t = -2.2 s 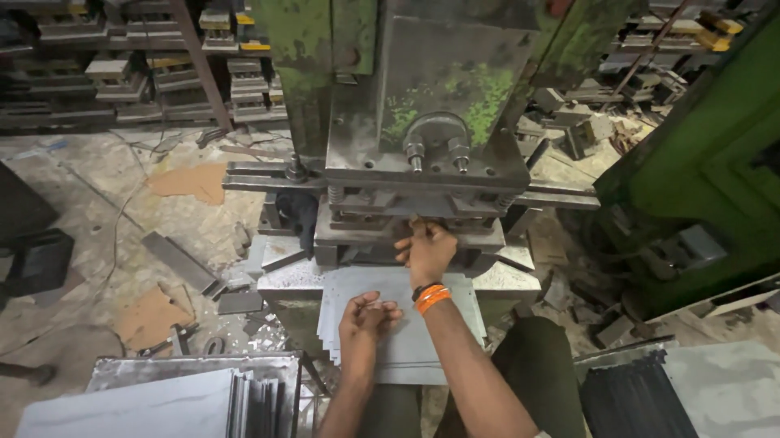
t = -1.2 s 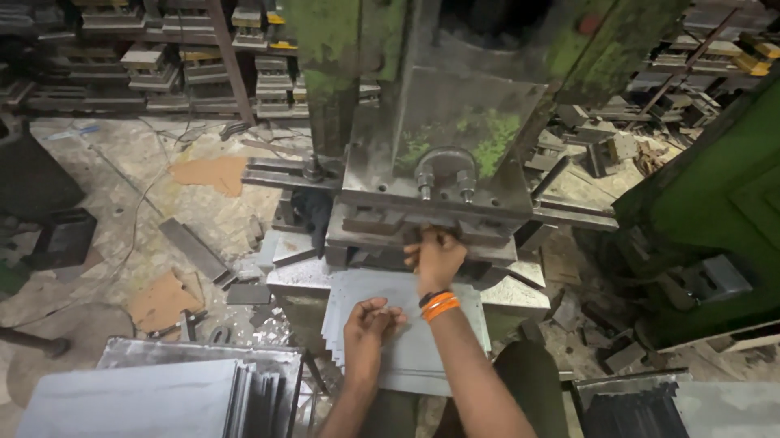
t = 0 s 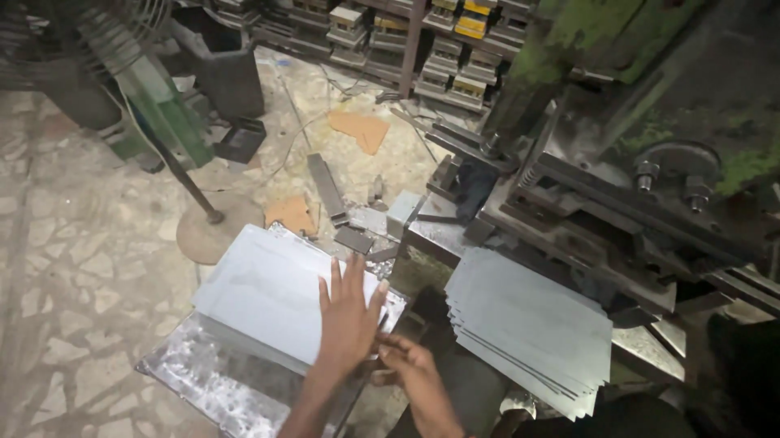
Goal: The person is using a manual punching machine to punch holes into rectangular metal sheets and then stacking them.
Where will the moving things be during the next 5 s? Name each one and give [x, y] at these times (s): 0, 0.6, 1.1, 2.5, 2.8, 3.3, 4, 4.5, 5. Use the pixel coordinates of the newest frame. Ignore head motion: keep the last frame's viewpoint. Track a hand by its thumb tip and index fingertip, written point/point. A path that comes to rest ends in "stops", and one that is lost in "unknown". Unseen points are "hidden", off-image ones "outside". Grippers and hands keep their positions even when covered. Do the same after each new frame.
grey rectangular metal sheet: [283, 292] [291, 299] [290, 297] [560, 234] [573, 229] [594, 233] [586, 230] [571, 240] [543, 312]
left hand: [381, 288]/[359, 257] [211, 259]/[214, 279] [222, 240]/[215, 271] [488, 252]/[506, 268] [494, 287]/[502, 291] [505, 296]/[508, 293] [496, 296]/[501, 293] [495, 286]/[497, 288] [296, 217]/[275, 190]
right hand: [382, 353]/[372, 338] [346, 330]/[377, 312] [342, 324]/[377, 308] [555, 245]/[542, 251] [556, 248]/[554, 242] [569, 244]/[555, 256] [563, 241]/[547, 255] [561, 247]/[558, 243] [525, 346]/[518, 380]

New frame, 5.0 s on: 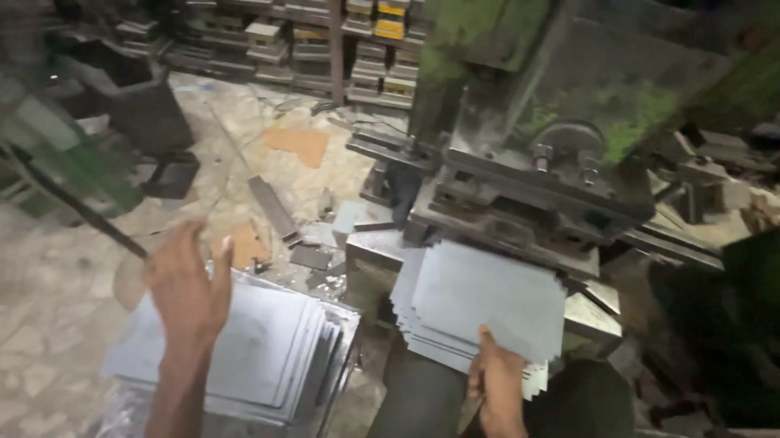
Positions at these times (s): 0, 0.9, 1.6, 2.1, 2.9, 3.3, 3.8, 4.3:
grey rectangular metal sheet: [225, 341] [368, 306] [508, 218] [519, 217] [511, 215] [509, 222] [514, 244] [468, 329]
grey rectangular metal sheet: hidden [292, 297] [292, 297] [292, 297] [292, 297] [292, 297] [292, 297] [231, 374]
left hand: [230, 247]/[201, 224] [295, 298]/[305, 303] [435, 278]/[451, 290] [449, 288]/[458, 294] [445, 289]/[454, 293] [447, 290]/[454, 297] [399, 261]/[408, 265] [319, 321]/[271, 288]
right hand: [487, 331]/[485, 367] [463, 340]/[455, 328] [502, 220]/[495, 224] [511, 225]/[496, 238] [504, 229]/[492, 238] [504, 232]/[494, 241] [514, 260]/[508, 266] [323, 400]/[319, 381]

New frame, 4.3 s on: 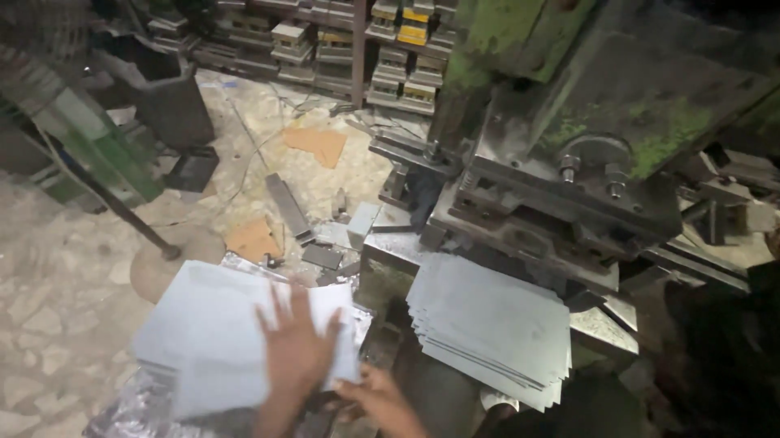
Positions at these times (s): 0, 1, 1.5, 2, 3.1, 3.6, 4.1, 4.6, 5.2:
grey rectangular metal sheet: [262, 350] [543, 255] [547, 237] [547, 223] [540, 226] [524, 262] [496, 333] stops
grey rectangular metal sheet: [189, 304] [189, 304] [189, 304] [189, 304] [189, 304] [189, 304] [286, 354] [339, 327] [515, 288]
left hand: [340, 312]/[295, 277] [436, 259]/[467, 275] [451, 292]/[471, 303] [461, 304]/[471, 306] [461, 307]/[469, 309] [354, 254]/[354, 245] [352, 328]/[307, 299] [265, 304]/[236, 294] [450, 277]/[433, 264]
right hand: [339, 388]/[335, 371] [539, 292]/[547, 309] [523, 247]/[509, 251] [526, 235]/[519, 238] [521, 240]/[509, 246] [522, 292]/[514, 298] [375, 376]/[379, 385] [392, 381]/[384, 367] [507, 339]/[507, 344]

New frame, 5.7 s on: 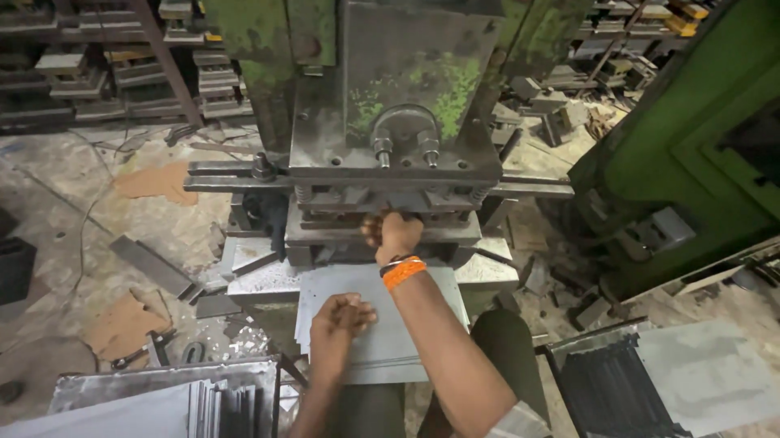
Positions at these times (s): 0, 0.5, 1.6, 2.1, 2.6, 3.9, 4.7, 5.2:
grey rectangular metal sheet: [392, 202] [401, 204] [393, 212] [391, 264] [388, 310] stops
grey rectangular metal sheet: [104, 415] [104, 415] [104, 415] [104, 415] outside [395, 200] stops
left hand: [352, 305]/[360, 299] [367, 315]/[369, 306] [366, 321]/[367, 310] [257, 321]/[255, 309] [241, 386]/[174, 384] [369, 300]/[371, 294] stops
right hand: [391, 217]/[385, 211] [397, 215]/[390, 231] [392, 217]/[387, 227] [407, 306]/[398, 321] outside/[278, 433] [404, 214]/[394, 209] [399, 212]/[394, 225] [395, 212]/[387, 223]

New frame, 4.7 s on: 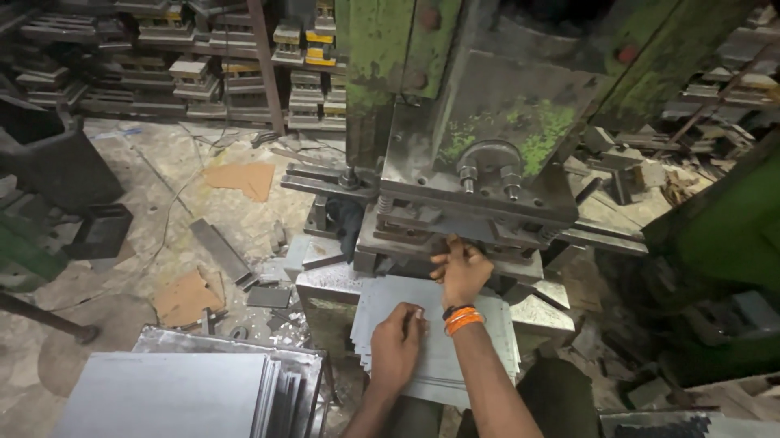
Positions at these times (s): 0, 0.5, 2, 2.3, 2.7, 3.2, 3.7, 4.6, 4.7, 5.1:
grey rectangular metal sheet: [461, 229] [458, 225] [423, 346] stops
grey rectangular metal sheet: [165, 397] [165, 397] [163, 427] [214, 403] [342, 348] [436, 311] [452, 238] [456, 236] stops
left hand: [417, 319]/[421, 315] [413, 315]/[417, 312] [183, 360]/[110, 355] [247, 363]/[191, 359] [284, 343]/[293, 326] [361, 289]/[378, 293] [398, 324]/[408, 325] [411, 338]/[414, 331] stops
right hand: [456, 239]/[448, 250] [452, 238]/[443, 247] [317, 381]/[319, 376] [317, 391]/[314, 377] unknown

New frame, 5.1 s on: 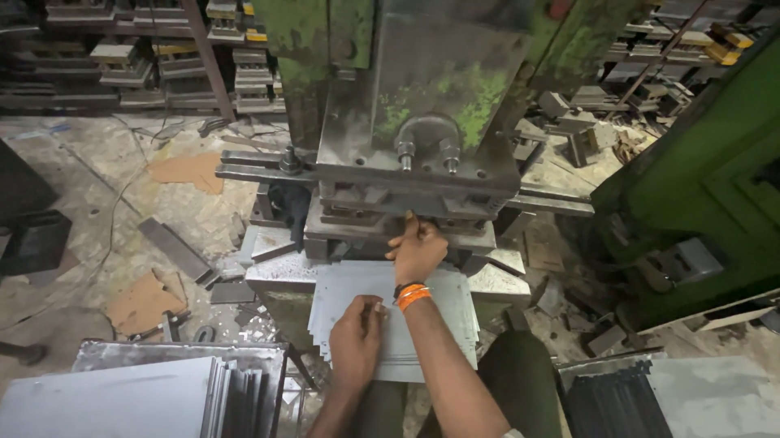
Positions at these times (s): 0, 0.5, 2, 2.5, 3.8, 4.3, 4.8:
grey rectangular metal sheet: [414, 204] [415, 218] [390, 355] stops
grey rectangular metal sheet: [107, 402] [107, 402] [213, 387] [365, 317] [410, 220] [415, 212] [415, 213]
left hand: [378, 311]/[381, 305] [337, 303]/[342, 295] [88, 412]/[69, 405] [269, 312]/[304, 309] [380, 325]/[387, 318] [382, 311]/[390, 299] [380, 310]/[387, 298]
right hand: [413, 216]/[401, 229] [419, 223]/[413, 223] [299, 398]/[291, 378] [443, 354]/[436, 337] [416, 223]/[409, 228] [417, 215]/[411, 223] [411, 224]/[403, 235]

